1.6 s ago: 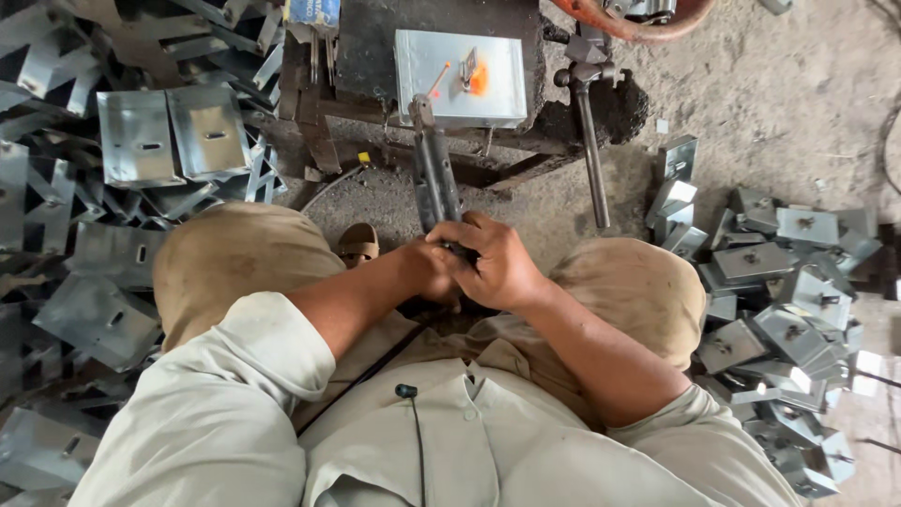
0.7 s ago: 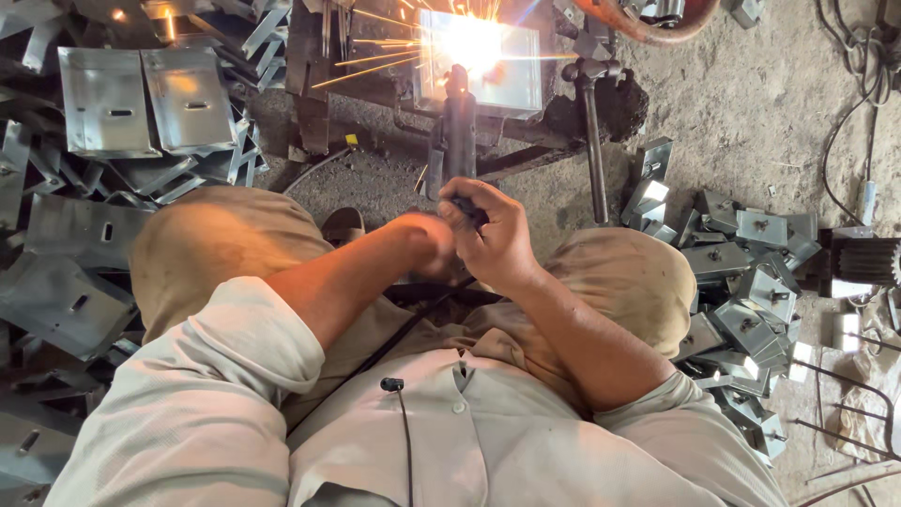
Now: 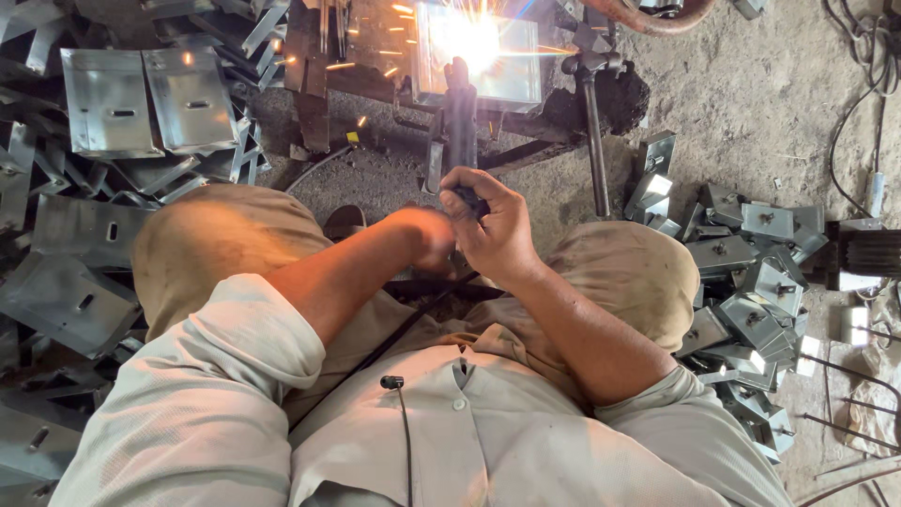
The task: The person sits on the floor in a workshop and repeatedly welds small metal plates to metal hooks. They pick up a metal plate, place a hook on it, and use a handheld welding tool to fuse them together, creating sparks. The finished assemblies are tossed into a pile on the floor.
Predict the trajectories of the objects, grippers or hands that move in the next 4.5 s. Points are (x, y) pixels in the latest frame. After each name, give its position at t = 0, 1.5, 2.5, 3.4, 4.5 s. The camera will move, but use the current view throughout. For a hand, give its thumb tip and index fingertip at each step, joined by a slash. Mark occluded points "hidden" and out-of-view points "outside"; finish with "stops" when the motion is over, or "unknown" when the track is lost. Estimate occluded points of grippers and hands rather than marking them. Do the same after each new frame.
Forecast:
rectangular metal tray with welded hook: (477, 59) (467, 53) (657, 250) stops
slotted rectangular metal tray: (68, 303) hidden hidden outside (114, 39)
black welding electrode holder: (458, 134) (655, 284) hidden hidden hidden
left hand: (449, 279)/(442, 255) (357, 104)/outside (613, 275)/(659, 247) (47, 283)/(20, 281) (22, 108)/(27, 101)
right hand: (444, 196)/(443, 188) (653, 279)/(640, 277) (614, 339)/(589, 355) (539, 123)/(538, 141) (564, 110)/(561, 127)

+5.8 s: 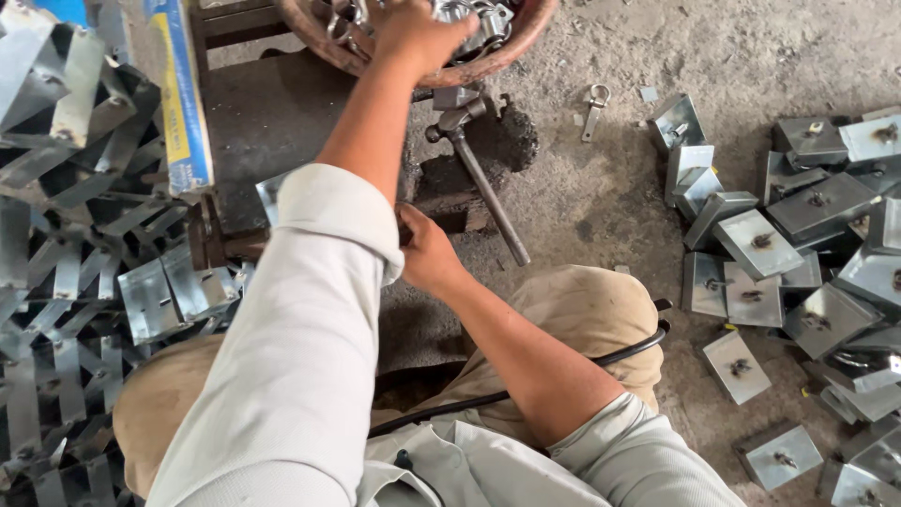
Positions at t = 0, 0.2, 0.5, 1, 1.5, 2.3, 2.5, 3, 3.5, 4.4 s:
slotted rectangular metal tray: (279, 197) (329, 234) (329, 234) (329, 234) (329, 234) (329, 234) (329, 234) (322, 224) (286, 182) (306, 173)
ball-peen hammer with metal handle: (476, 169) (476, 169) (476, 169) (476, 169) (438, 169) (439, 237) (351, 247) (438, 173) (466, 166) (470, 189)
metal hook with ring: (455, 14) (375, 25) (371, 179) (332, 216) (305, 203) (312, 208) (313, 204) (315, 211) (283, 175) (309, 160)
left hand: (467, 19)/outside outside (354, 148)/(353, 151) (304, 194)/(310, 199) (293, 170)/(290, 167) (302, 179)/(304, 177) (315, 185)/(310, 178) (300, 191)/(288, 177) (328, 239)/(311, 231) (308, 154)/(294, 150)
right hand: (379, 244)/(387, 218) (399, 217)/(411, 190) (398, 216)/(420, 189) (395, 240)/(400, 203) (476, 207)/(485, 189) (426, 259)/(425, 244) (411, 270)/(411, 262) (482, 211)/(487, 191) (492, 208)/(500, 182) (662, 304)/(643, 306)

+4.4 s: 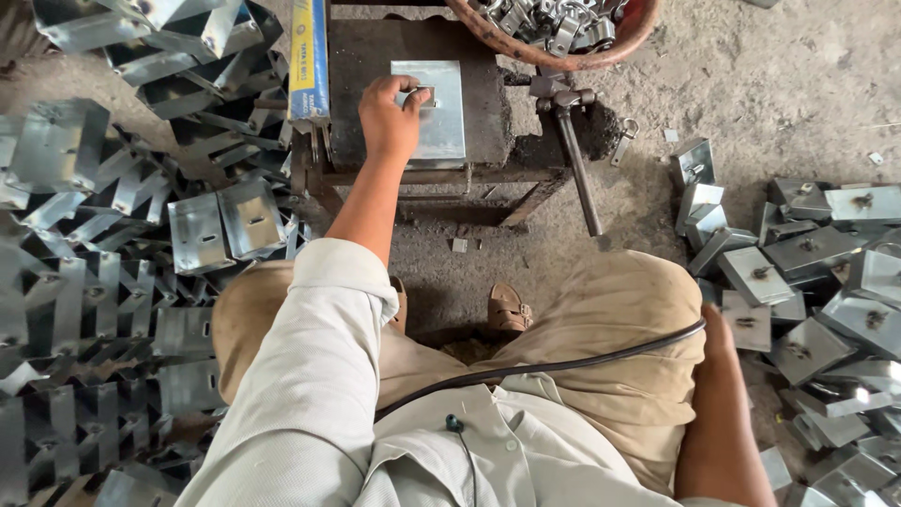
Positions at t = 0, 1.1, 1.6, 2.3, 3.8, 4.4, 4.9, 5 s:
slotted rectangular metal tray: (429, 113) (429, 113) (429, 113) (429, 113) (429, 113) (397, 118) (422, 115) (427, 110)
black welding electrode holder: hidden (503, 161) (489, 166) (486, 160) (531, 133) (530, 140) (572, 142) (570, 143)
metal hook with ring: (425, 97) (421, 97) (419, 94) hidden (420, 97) (393, 106) (429, 129) (434, 121)
left hand: (422, 93)/(413, 85) (414, 91)/(412, 87) (411, 85)/(410, 81) (409, 83)/(409, 76) (396, 80)/(384, 66) (434, 167)/(358, 132) (369, 169)/(445, 155) (375, 166)/(450, 154)
right hand: (702, 299)/(681, 300) (483, 197)/(517, 162) (462, 206)/(501, 165) (460, 204)/(497, 165) (533, 158)/(539, 145) (538, 162)/(538, 149) (584, 161)/(580, 150) (581, 162)/(577, 148)

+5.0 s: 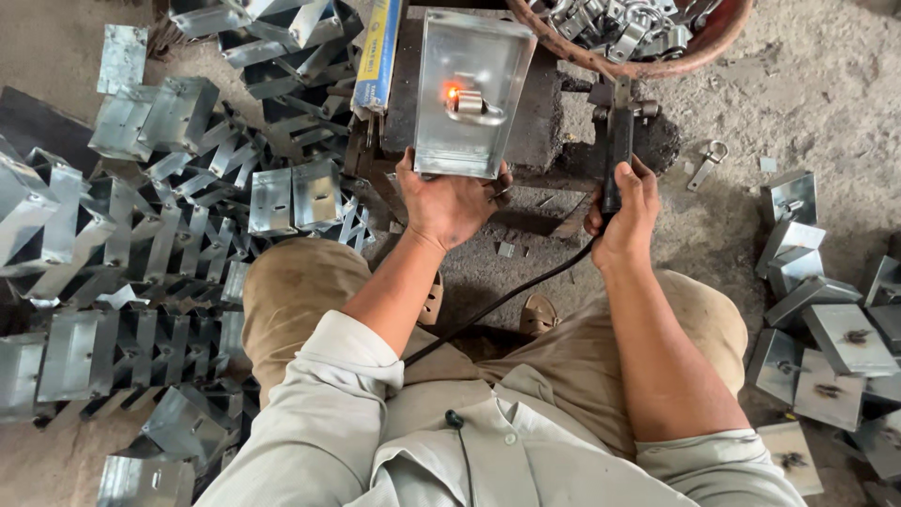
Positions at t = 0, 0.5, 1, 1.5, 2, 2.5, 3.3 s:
slotted rectangular metal tray: (470, 96) (488, 120) (475, 121) stops
black welding electrode holder: (618, 145) (622, 148) (566, 167) (560, 164) (557, 163) (554, 162) (546, 123)
metal hook with ring: (473, 107) (502, 98) (481, 111) hidden hidden hidden (462, 105)
left hand: (411, 146)/(486, 142) (451, 155)/(445, 63) (431, 174)/(426, 73) (403, 179)/(380, 114) (407, 172)/(393, 127) (408, 168)/(395, 130) (417, 186)/(410, 153)
right hand: (626, 166)/(627, 152) (629, 165)/(626, 154) (565, 197)/(580, 170) (565, 188)/(569, 167) (559, 189)/(566, 164) (554, 191)/(565, 163) (535, 191)/(538, 154)

